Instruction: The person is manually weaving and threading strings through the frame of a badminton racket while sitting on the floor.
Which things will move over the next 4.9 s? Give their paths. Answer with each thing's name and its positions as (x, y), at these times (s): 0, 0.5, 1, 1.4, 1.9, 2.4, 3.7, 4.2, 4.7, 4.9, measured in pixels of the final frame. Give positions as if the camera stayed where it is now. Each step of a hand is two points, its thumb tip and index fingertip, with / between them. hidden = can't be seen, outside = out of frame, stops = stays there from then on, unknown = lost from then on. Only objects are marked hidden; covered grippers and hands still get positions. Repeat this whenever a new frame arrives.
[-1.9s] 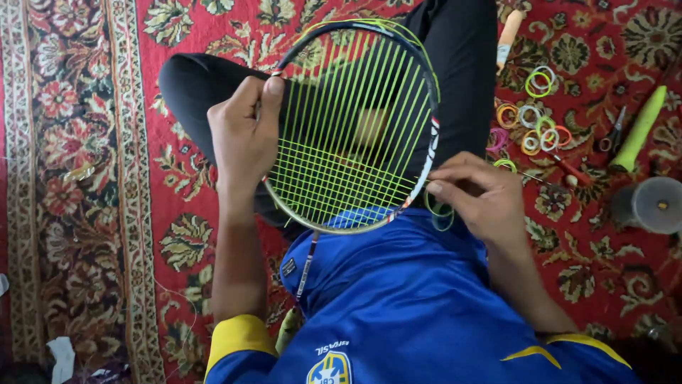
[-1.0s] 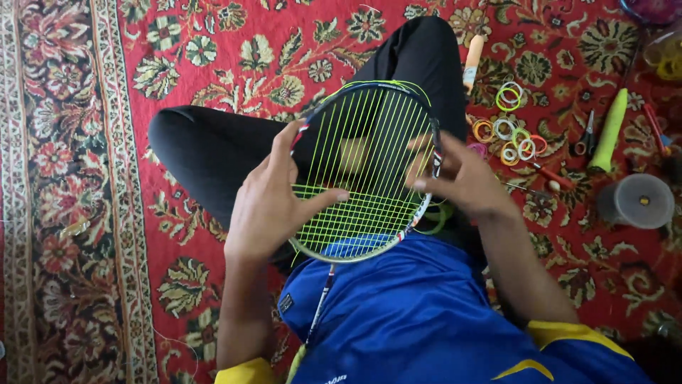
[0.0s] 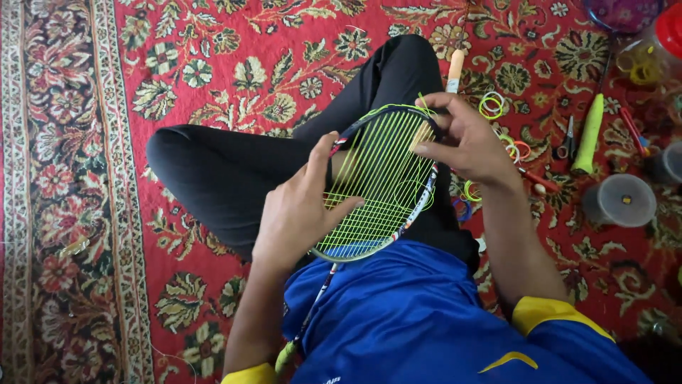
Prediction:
badminton racket with neon green strings: (375, 183) (375, 185) (375, 187) (374, 188) (373, 188) (366, 190) (369, 180) (347, 198) (286, 160) (295, 163)
left hand: (362, 202)/(330, 133) (363, 202)/(333, 136) (363, 201)/(333, 137) (364, 202)/(334, 138) (358, 205)/(336, 134) (337, 146)/(345, 139) (289, 180)/(318, 182) (271, 173)/(317, 167) (231, 120)/(230, 148) (229, 125)/(227, 150)
right hand: (416, 147)/(418, 105) (404, 140)/(407, 98) (398, 138)/(394, 99) (389, 137)/(387, 100) (372, 137)/(359, 95) (353, 152)/(329, 117) (314, 189)/(323, 196) (318, 229)/(321, 233) (445, 177)/(447, 172) (430, 184)/(455, 203)

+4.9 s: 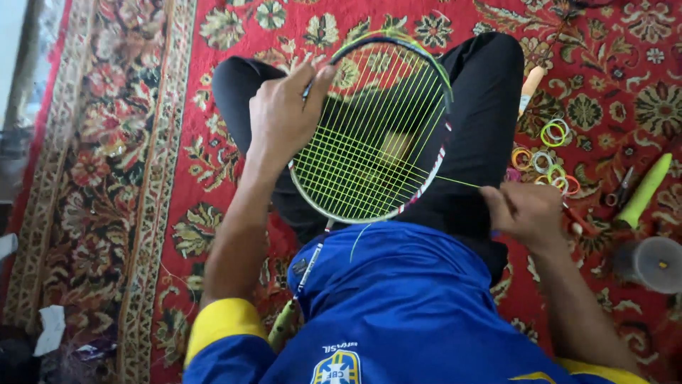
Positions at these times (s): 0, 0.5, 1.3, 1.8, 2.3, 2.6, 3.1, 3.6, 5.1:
badminton racket with neon green strings: (370, 130) (399, 144) (420, 156) (441, 173) (452, 192) (457, 203) (460, 217) (464, 223) (468, 217)
left hand: (324, 72)/(308, 97) (362, 86)/(338, 110) (381, 90)/(365, 120) (416, 135)/(415, 111) (434, 203)/(423, 120) (436, 215)/(429, 135) (445, 223)/(438, 152) (449, 227)/(442, 156) (465, 204)/(455, 141)
right hand: (488, 192)/(506, 217) (531, 185)/(520, 177) (478, 220)/(483, 212) (473, 219)/(493, 202) (494, 205)/(516, 164) (506, 208)/(520, 153) (518, 204)/(534, 156) (515, 191)/(528, 143) (478, 177)/(472, 134)

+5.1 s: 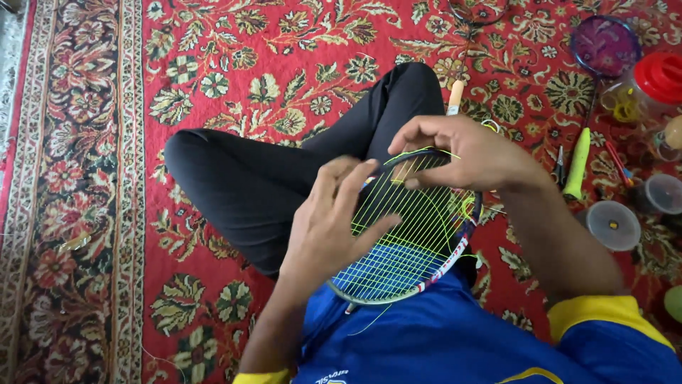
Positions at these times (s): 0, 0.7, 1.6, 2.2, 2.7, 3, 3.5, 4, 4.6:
badminton racket with neon green strings: (405, 227) (407, 232) (400, 224) (404, 223) (406, 223) (394, 239) (349, 193) (363, 204) (242, 178)
left hand: (397, 217)/(375, 165) (380, 202)/(385, 188) (319, 234)/(334, 226) (335, 230)/(348, 220) (331, 233)/(348, 224) (296, 197)/(337, 184) (295, 152)/(294, 166) (304, 156)/(301, 170) (191, 154)/(185, 182)
right hand: (405, 190)/(392, 155) (394, 193)/(366, 147) (357, 239)/(362, 239) (357, 230)/(364, 241) (345, 232)/(349, 232) (358, 308)/(346, 310) (436, 214)/(436, 216) (426, 232)/(444, 251) (479, 199)/(479, 198)

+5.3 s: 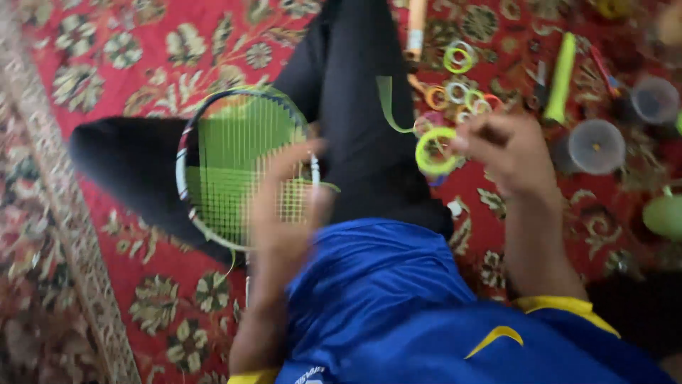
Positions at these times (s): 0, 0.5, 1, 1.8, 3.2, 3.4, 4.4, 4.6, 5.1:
coil of neon yellow-green string: (438, 151) (382, 177) (372, 194) (368, 202) (351, 206) (349, 207) (351, 181) (352, 179) (365, 179)
left hand: (322, 180)/(307, 138) (369, 184)/(366, 177) (360, 197)/(365, 198) (364, 196)/(369, 193) (353, 198)/(357, 194) (353, 201)/(356, 195) (340, 194)/(345, 180) (346, 193)/(349, 179) (360, 199)/(365, 190)
right hand: (446, 143)/(449, 137) (409, 169)/(406, 146) (389, 188)/(401, 166) (383, 185)/(382, 163) (363, 191)/(364, 189) (366, 181)/(370, 183) (350, 191)/(361, 180) (357, 183)/(363, 183) (365, 186)/(370, 176)

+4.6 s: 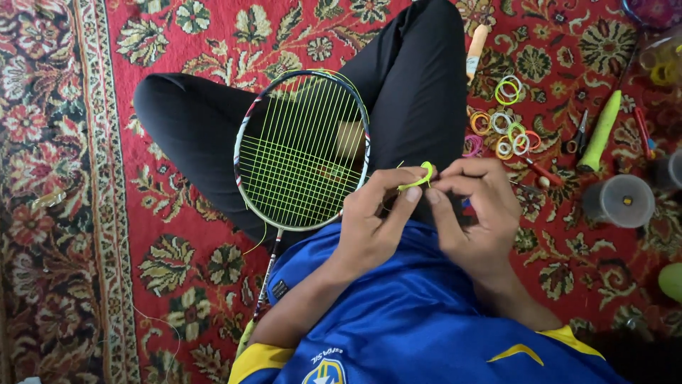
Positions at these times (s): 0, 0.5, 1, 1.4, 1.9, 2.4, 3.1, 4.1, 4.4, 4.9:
coil of neon yellow-green string: (420, 176) (432, 178) (440, 191) (427, 182) (427, 189) (431, 206) (431, 203) (416, 183) (412, 171) (415, 177)
left hand: (414, 187)/(421, 174) (427, 195)/(436, 187) (434, 204)/(439, 197) (436, 199)/(443, 196) (426, 205)/(431, 205) (424, 216)/(426, 214) (424, 208)/(432, 210) (438, 218)/(435, 196) (425, 193)/(425, 180) (419, 194)/(428, 189)
right hand: (428, 179)/(434, 181) (431, 185)/(441, 176) (464, 186)/(461, 193) (460, 191)/(466, 183) (477, 183)/(459, 180) (467, 186)/(439, 190) (442, 191)/(442, 190) (450, 218)/(448, 220) (442, 202)/(438, 206) (435, 235)/(439, 234)

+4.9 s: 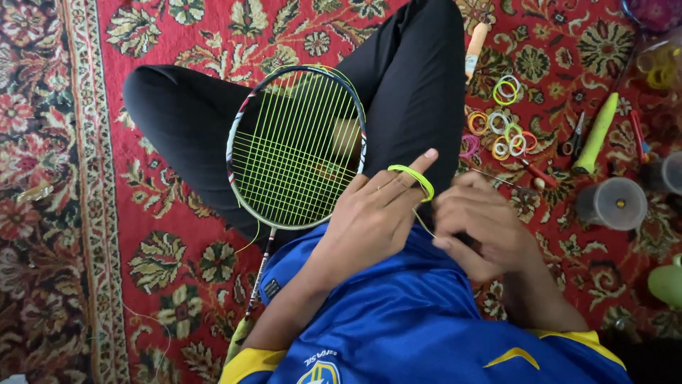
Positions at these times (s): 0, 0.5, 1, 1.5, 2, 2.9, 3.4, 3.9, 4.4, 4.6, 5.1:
coil of neon yellow-green string: (412, 180) (417, 173) (413, 173) (309, 126) (415, 156) (359, 176) (384, 191) (329, 200) (266, 188) (267, 169) (424, 180)
left hand: (416, 198)/(426, 193) (405, 203)/(438, 161) (404, 197)/(431, 161) (319, 158)/(314, 120) (408, 199)/(434, 146) (347, 196)/(354, 211) (358, 180)/(364, 206) (322, 189)/(308, 177) (251, 199)/(258, 169) (266, 187)/(272, 179) (429, 199)/(415, 204)
right hand: (432, 240)/(436, 239) (434, 215)/(444, 216) (432, 214)/(437, 216) (467, 207)/(468, 213) (417, 185)/(409, 165) (470, 182)/(471, 174) (435, 175)/(445, 181) (546, 160)/(558, 182) outside outside (606, 154)/(655, 123)

